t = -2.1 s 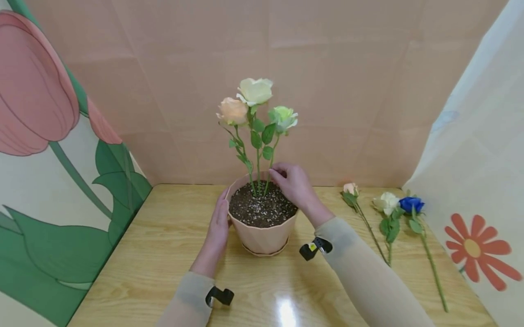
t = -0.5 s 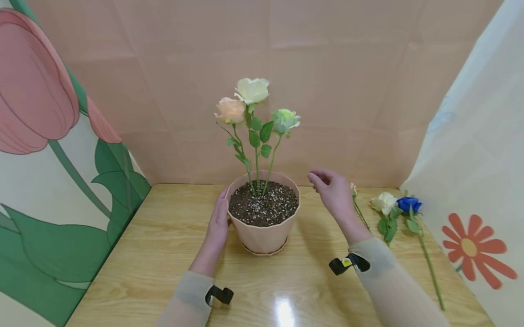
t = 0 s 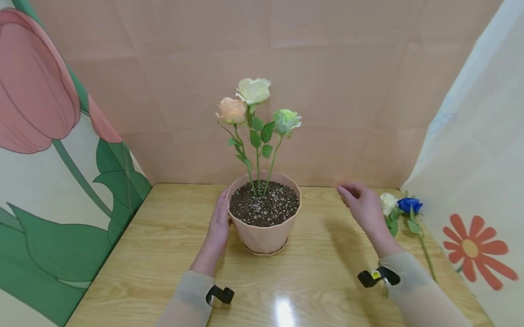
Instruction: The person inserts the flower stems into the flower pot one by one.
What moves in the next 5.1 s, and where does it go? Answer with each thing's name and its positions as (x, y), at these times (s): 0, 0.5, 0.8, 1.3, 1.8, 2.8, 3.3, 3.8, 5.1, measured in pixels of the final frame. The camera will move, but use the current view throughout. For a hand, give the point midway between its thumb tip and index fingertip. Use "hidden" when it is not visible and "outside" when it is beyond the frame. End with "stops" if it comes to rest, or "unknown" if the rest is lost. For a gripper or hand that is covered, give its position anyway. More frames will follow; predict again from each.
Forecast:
small peach rose with dark stem: (362, 217) (362, 217) (362, 217) (362, 217) (362, 218) (358, 180) (357, 150) (341, 141) (295, 154)
right hand: (348, 188) (368, 207) (377, 220) (379, 227) (379, 228) (361, 194) (352, 164) (333, 157) (296, 170)

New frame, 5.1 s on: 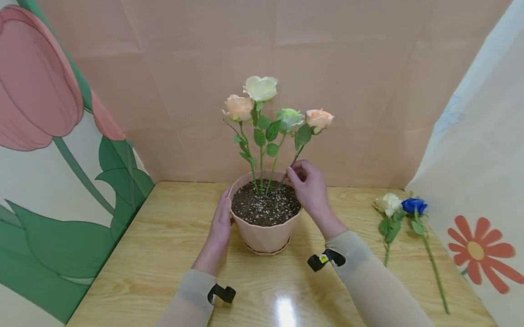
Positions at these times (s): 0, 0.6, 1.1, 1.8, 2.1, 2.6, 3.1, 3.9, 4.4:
right hand: (299, 170) (293, 176) (292, 179) (296, 177) (303, 175) (333, 174) (361, 185) (395, 212) (400, 230)

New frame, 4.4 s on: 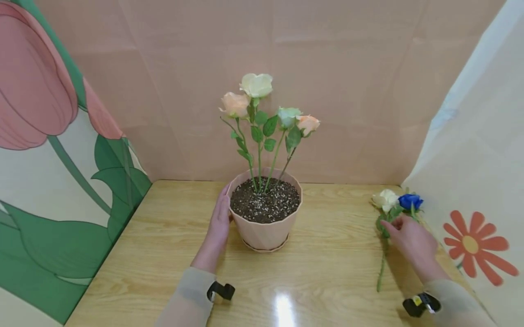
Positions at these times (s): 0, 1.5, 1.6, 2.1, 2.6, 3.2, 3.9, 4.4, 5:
cream white rose: (385, 230) (382, 228) (382, 229) (382, 228) (384, 223) (380, 222) (379, 215) (377, 201) (376, 175)
right hand: (397, 226) (394, 238) (394, 238) (395, 239) (394, 237) (388, 229) (384, 224) (377, 213) (373, 183)

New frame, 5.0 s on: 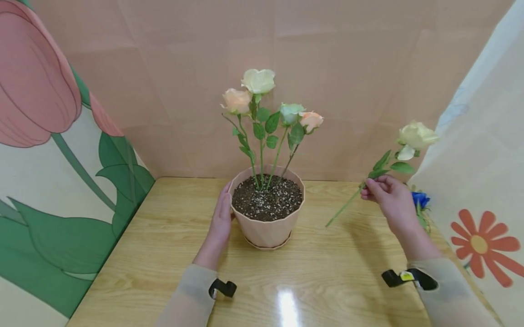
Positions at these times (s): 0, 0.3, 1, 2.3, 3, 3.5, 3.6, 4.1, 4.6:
cream white rose: (377, 174) (377, 149) (350, 128) (311, 149) (308, 153) (302, 156) (299, 157) (310, 159) (311, 158)
right hand: (377, 181) (375, 160) (346, 137) (312, 159) (310, 166) (303, 170) (301, 172) (307, 174) (306, 175)

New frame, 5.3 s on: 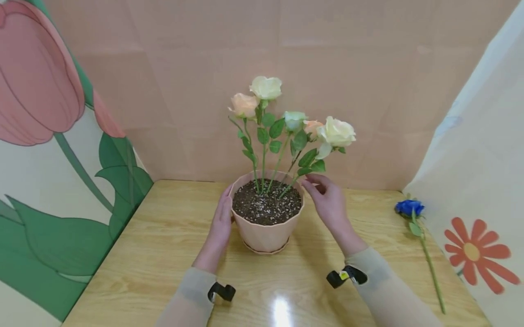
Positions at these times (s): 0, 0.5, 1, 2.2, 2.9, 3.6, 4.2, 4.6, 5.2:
blue rose: (423, 241) (423, 241) (423, 241) (423, 241) (423, 241) (420, 235) (415, 238) (411, 224) (395, 195)
right hand: (314, 178) (346, 181) (378, 195) (413, 213) (435, 230) (432, 242) (430, 248) (423, 231) (400, 207)

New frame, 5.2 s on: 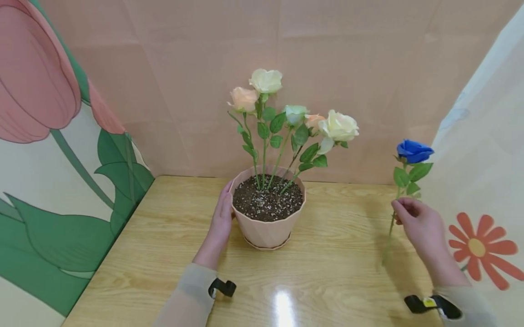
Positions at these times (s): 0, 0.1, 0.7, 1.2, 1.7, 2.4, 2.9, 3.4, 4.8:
blue rose: (400, 193) (399, 189) (391, 160) (364, 143) (316, 137) (281, 139) (273, 139) (263, 148) (260, 152)
right hand: (403, 202) (402, 200) (385, 177) (360, 160) (317, 153) (286, 148) (278, 147) (270, 158) (265, 162)

